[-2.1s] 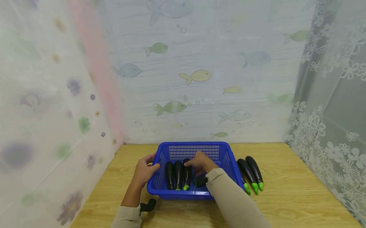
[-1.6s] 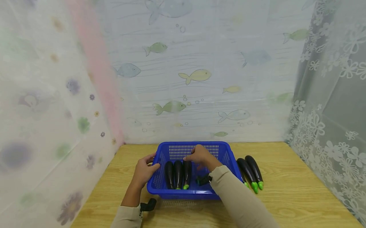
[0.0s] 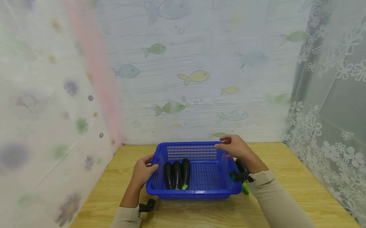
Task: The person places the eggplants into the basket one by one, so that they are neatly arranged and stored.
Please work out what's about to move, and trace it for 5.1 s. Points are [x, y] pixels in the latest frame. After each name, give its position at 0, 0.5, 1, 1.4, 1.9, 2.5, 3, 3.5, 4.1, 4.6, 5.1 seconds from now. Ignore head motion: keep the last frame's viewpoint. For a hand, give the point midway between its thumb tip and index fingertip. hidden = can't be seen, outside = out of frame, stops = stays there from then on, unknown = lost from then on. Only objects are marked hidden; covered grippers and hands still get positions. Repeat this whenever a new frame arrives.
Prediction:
dark eggplant with green stem: [254, 171] [254, 171] [254, 171] [254, 171] [254, 171] [254, 171] [254, 168] [252, 160] [248, 152] [239, 149] [227, 152]
right hand: [215, 143] [227, 145] [238, 148] [248, 154] [251, 159] [251, 162] [251, 159] [250, 150] [246, 142] [237, 139] [225, 142]

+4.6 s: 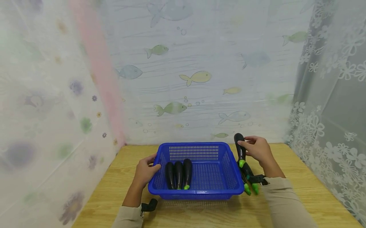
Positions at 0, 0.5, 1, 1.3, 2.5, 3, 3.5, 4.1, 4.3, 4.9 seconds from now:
dark eggplant with green stem: [241, 149] [228, 152] [220, 155] [214, 158] [201, 171] [197, 173] stops
right hand: [239, 139] [227, 142] [218, 145] [213, 148] [201, 162] [198, 164] [197, 164] [196, 165] [196, 165] [196, 161]

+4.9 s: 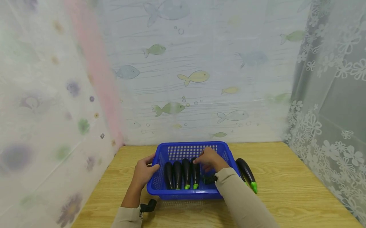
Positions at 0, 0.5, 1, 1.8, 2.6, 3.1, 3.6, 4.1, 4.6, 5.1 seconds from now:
dark eggplant with green stem: [247, 174] [247, 174] [247, 174] [247, 174] [247, 174] [248, 174] [247, 174] [249, 170] [248, 161] [244, 154]
right hand: [195, 160] [197, 151] [205, 147] [232, 147] [244, 158] [243, 163] [242, 164] [245, 160] [245, 151] [241, 144]

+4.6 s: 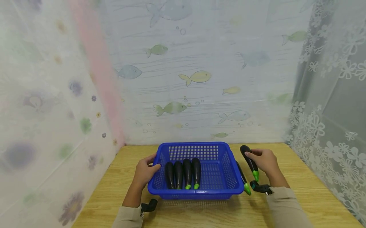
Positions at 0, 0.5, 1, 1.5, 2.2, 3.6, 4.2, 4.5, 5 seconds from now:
dark eggplant with green stem: [250, 161] [246, 154] [235, 150] [221, 153] [211, 160] [206, 173] stops
right hand: [246, 152] [242, 144] [233, 140] [218, 144] [209, 152] [205, 163] [205, 163] [205, 158] [211, 150]

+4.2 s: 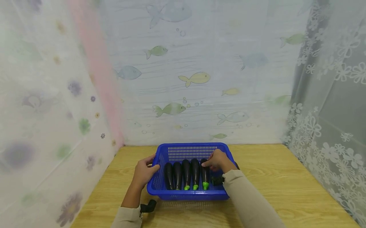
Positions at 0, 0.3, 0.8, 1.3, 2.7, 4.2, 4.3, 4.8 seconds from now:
dark eggplant with green stem: [241, 178] [241, 178] [241, 178] [241, 178] [239, 174] [247, 168] [248, 167] [248, 157]
right hand: [204, 163] [204, 159] [210, 150] [222, 146] [236, 163] [244, 159] [244, 157] [244, 147]

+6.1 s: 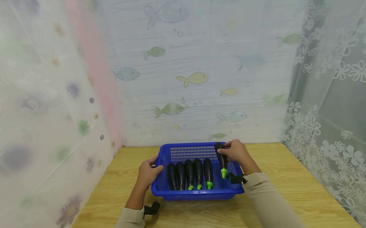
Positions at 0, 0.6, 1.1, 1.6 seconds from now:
dark eggplant with green stem: [222, 160] [217, 169] [217, 171] [218, 173]
right hand: [220, 148] [213, 157] stops

